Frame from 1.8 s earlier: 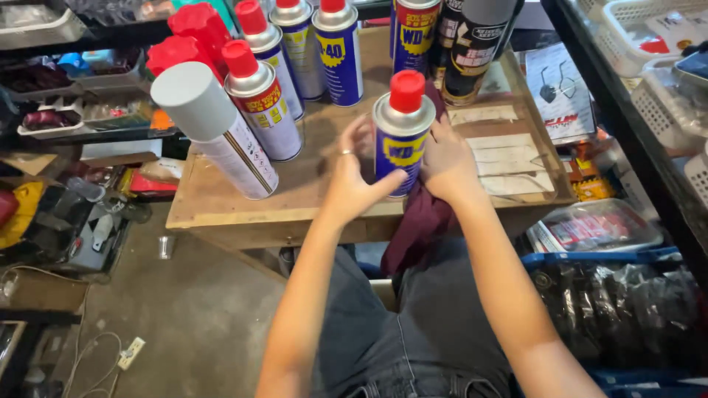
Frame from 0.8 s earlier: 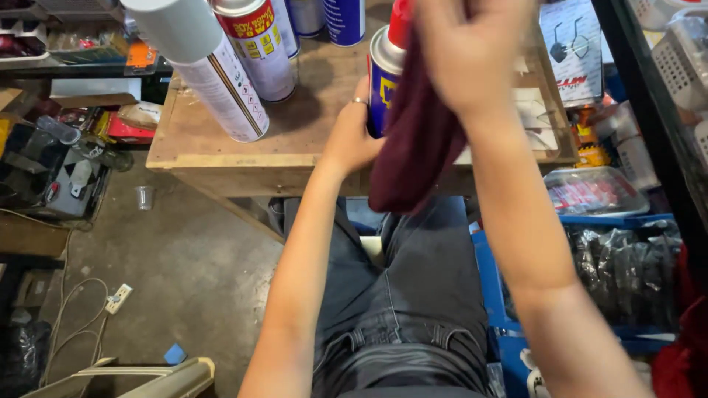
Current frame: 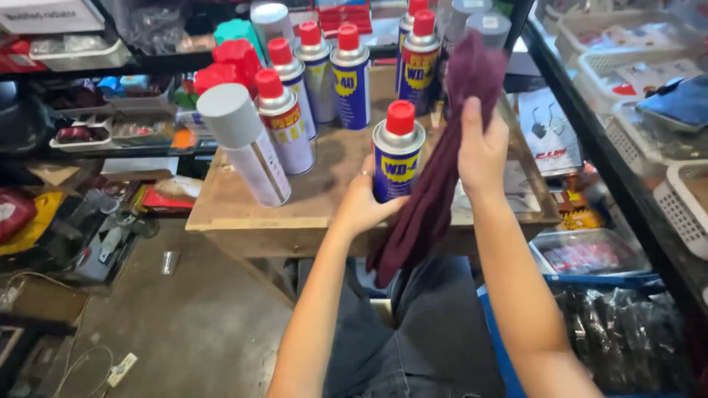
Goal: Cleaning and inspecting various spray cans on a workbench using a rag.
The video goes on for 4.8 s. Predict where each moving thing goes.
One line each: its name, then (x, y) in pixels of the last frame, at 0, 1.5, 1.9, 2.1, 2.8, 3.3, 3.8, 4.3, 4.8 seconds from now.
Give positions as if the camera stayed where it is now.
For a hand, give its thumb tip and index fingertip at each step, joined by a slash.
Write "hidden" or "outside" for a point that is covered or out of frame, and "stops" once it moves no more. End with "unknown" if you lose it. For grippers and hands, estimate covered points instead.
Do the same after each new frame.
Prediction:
blue WD-40 can with red cap: (397, 157) (389, 163) (373, 164) (388, 150) (382, 156) (379, 156) (377, 155) (376, 157) (379, 161)
maroon rag: (439, 171) (390, 146) (345, 183) (393, 187) (368, 152) hidden (370, 176) (370, 172) (360, 184)
left hand: (406, 195)/(386, 149) (401, 197)/(383, 148) (394, 194)/(385, 158) (401, 195)/(390, 155) (396, 194)/(379, 146) (392, 202)/(381, 155) (392, 192)/(382, 171) (393, 199)/(383, 166) (393, 198)/(381, 162)
right hand: (469, 98)/(453, 107) (423, 105)/(422, 66) (382, 127)/(403, 89) (415, 169)/(418, 146) (395, 127)/(396, 95) (396, 117)/(409, 70) (397, 89)/(388, 89) (381, 104)/(374, 102) (385, 99)/(380, 90)

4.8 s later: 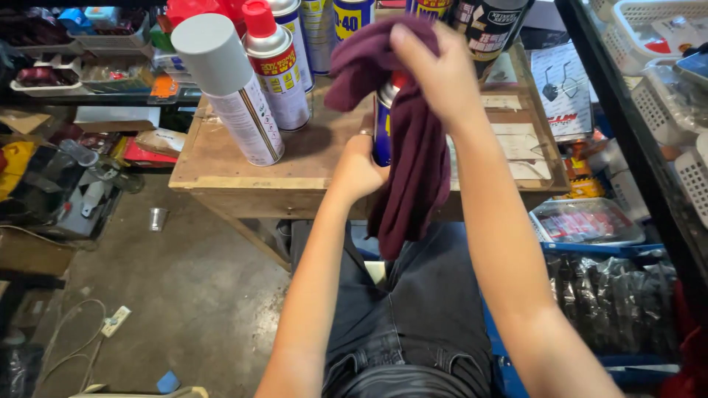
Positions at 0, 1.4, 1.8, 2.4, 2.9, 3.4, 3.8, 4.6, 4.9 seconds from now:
blue WD-40 can with red cap: (385, 119) (383, 123) (380, 126) (393, 109) (393, 119) (368, 157) (359, 168) (397, 159) (383, 149)
maroon rag: (412, 133) (402, 119) (403, 150) (403, 160) (400, 202) (406, 207) (401, 224) (410, 220) (407, 207)
left hand: (397, 161)/(385, 121) (397, 146)/(376, 117) (391, 166)/(384, 115) (370, 102)/(368, 60) (402, 42)/(421, 66) (334, 127)/(349, 155) (349, 133)/(359, 167) (428, 156)/(420, 180) (366, 134)/(374, 174)
right hand: (398, 44)/(392, 33) (384, 122)/(427, 75) (384, 137)/(407, 84) (407, 127)/(441, 48) (386, 148)/(398, 102) (376, 191)/(369, 122) (356, 203)/(353, 129) (375, 185)/(391, 121) (371, 175)/(385, 107)

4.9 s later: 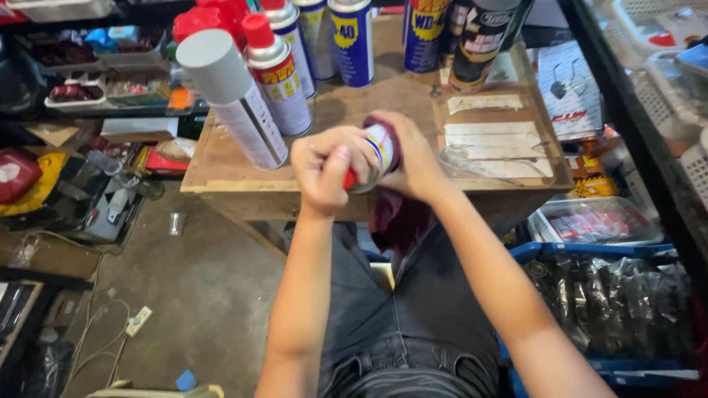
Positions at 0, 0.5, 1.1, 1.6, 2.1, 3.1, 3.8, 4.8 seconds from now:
blue WD-40 can with red cap: (371, 155) (368, 140) (364, 90) (376, 83) (408, 68) (417, 52) (417, 52) (422, 47)
maroon rag: (398, 210) (389, 203) (387, 193) (388, 202) (396, 192) (405, 185) (405, 184) (409, 180)
left hand: (347, 142)/(358, 179) (325, 111)/(347, 137) (396, 113)/(335, 79) (380, 115)/(349, 96) (396, 130)/(379, 92) (389, 126)/(378, 99) (389, 130)/(381, 103) (388, 131)/(384, 108)
right hand: (363, 181)/(373, 115) (375, 171)/(389, 117) (404, 161)/(398, 132) (390, 161)/(387, 133) (407, 118)/(425, 106) (397, 121)/(391, 97) (397, 114)/(393, 88) (399, 77)/(444, 69)

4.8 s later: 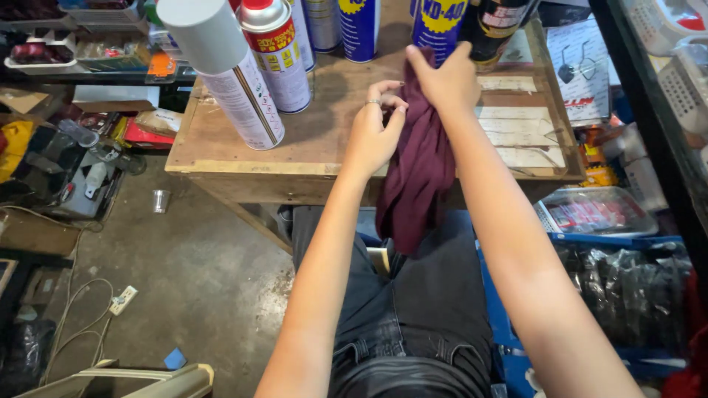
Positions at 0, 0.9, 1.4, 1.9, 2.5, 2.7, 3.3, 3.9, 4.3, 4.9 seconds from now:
blue WD-40 can with red cap: (440, 17) (450, 24) (455, 21) stops
blue WD-40 can with red cap: (357, 22) (357, 22) (357, 22) (373, 3) (387, 48) (402, 82) (393, 106) (410, 100) (406, 85) (411, 99)
maroon rag: (416, 166) (419, 166) (421, 154) (418, 164) (401, 187) (432, 165) (421, 138) (420, 147) (420, 135) (438, 144)
left hand: (400, 112)/(398, 85) (404, 112)/(400, 84) (390, 88)/(381, 62) (392, 14)/(345, 1) (399, 98)/(361, 47) (407, 134)/(379, 80) (404, 141)/(400, 92) (406, 136)/(407, 96) (409, 132)/(405, 87) (421, 143)/(407, 88)
right hand: (412, 51)/(462, 44) (423, 54)/(467, 47) (426, 64)/(475, 47) (389, 124)/(409, 95) (414, 105)/(424, 92) (483, 74)/(493, 58) (366, 24)/(399, 21) (432, 100)/(440, 71) (433, 47)/(447, 7) (409, 27)/(423, 22)

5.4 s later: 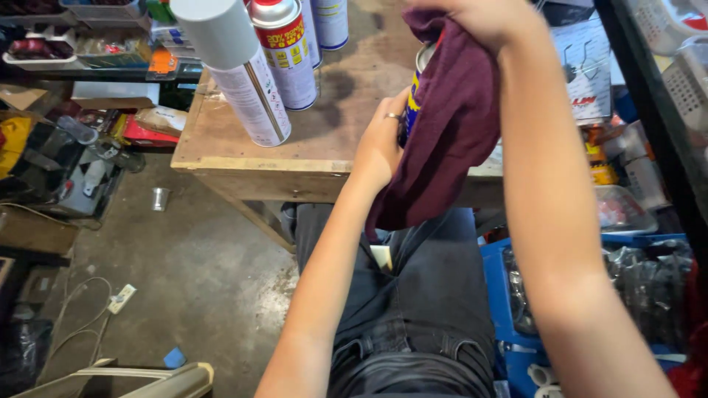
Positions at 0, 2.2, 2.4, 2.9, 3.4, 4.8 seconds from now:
blue WD-40 can with red cap: (417, 94) (405, 112) (407, 114) (417, 72) (429, 65) (384, 143)
maroon rag: (448, 122) (424, 151) (427, 154) (414, 182) (422, 155) (422, 195)
left hand: (420, 131)/(416, 85) (416, 139)/(410, 102) (418, 145)/(412, 107) (406, 141)/(398, 84) (409, 149)/(404, 103) (409, 149)/(366, 117)
right hand: (419, 6)/(431, 16) (399, 19)/(423, 16) (406, 46)/(444, 31) (393, 110)/(452, 58) (400, 88)/(466, 25) (394, 161)/(377, 76)

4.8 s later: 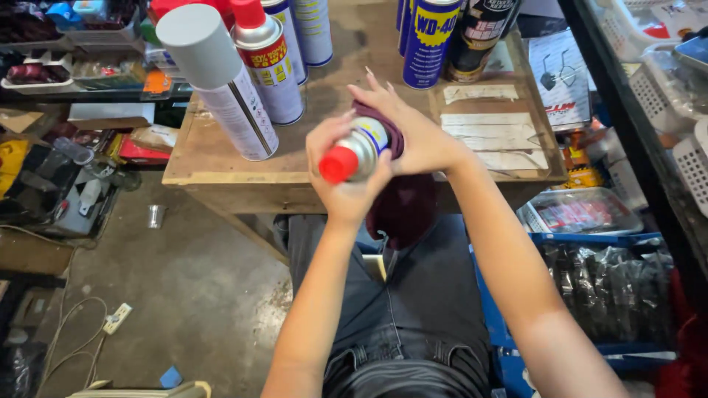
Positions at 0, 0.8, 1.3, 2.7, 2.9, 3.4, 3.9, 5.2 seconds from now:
blue WD-40 can with red cap: (361, 146) (391, 167) (423, 188) (377, 176) (376, 177) (378, 177) (389, 170) (392, 159)
maroon rag: (400, 193) (414, 159) (401, 152) (419, 198) (419, 198) (416, 200) (420, 201) (418, 193)
left hand: (386, 152)/(345, 124) (423, 194)/(402, 183) (446, 219)/(461, 195) (384, 211)/(370, 167) (383, 206)/(369, 171) (384, 209)/(374, 172) (386, 212)/(376, 178) (395, 194)/(390, 156)
right hand: (375, 165)/(355, 88) (384, 106)/(364, 105) (433, 129)/(377, 148) (399, 141)/(384, 127) (392, 137)/(383, 133) (395, 134)/(384, 132) (444, 123)/(435, 108) (419, 132)/(413, 109)

